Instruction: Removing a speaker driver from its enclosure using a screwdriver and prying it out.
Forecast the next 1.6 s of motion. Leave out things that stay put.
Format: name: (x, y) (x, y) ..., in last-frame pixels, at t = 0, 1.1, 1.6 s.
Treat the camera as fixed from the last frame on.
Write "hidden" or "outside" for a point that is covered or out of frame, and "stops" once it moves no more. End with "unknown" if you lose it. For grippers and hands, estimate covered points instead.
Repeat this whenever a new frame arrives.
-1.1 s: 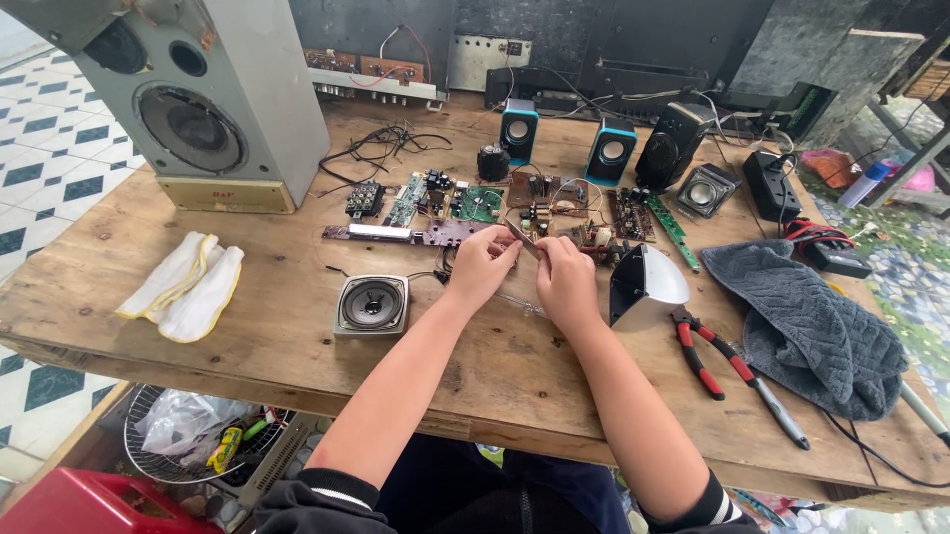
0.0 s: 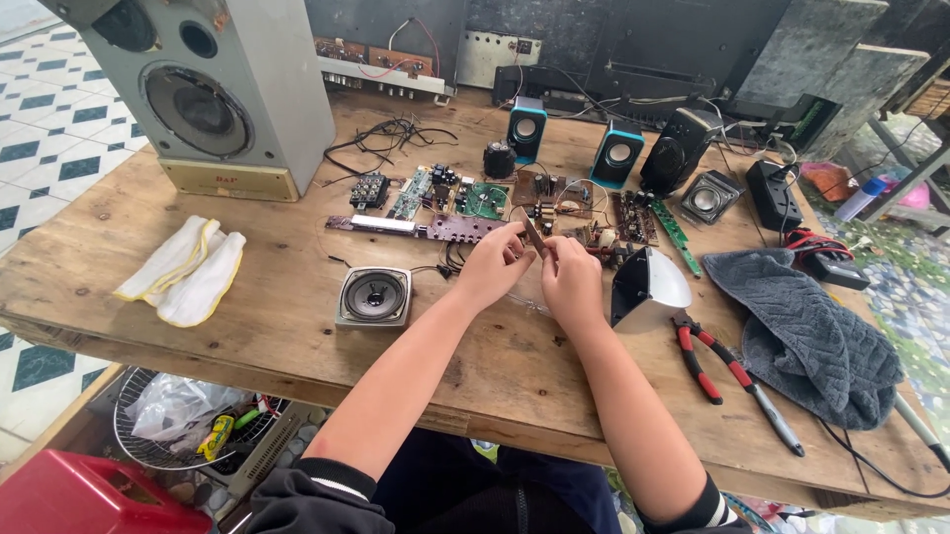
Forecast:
thin brown circuit board strip: (534, 237) (539, 238) (555, 229)

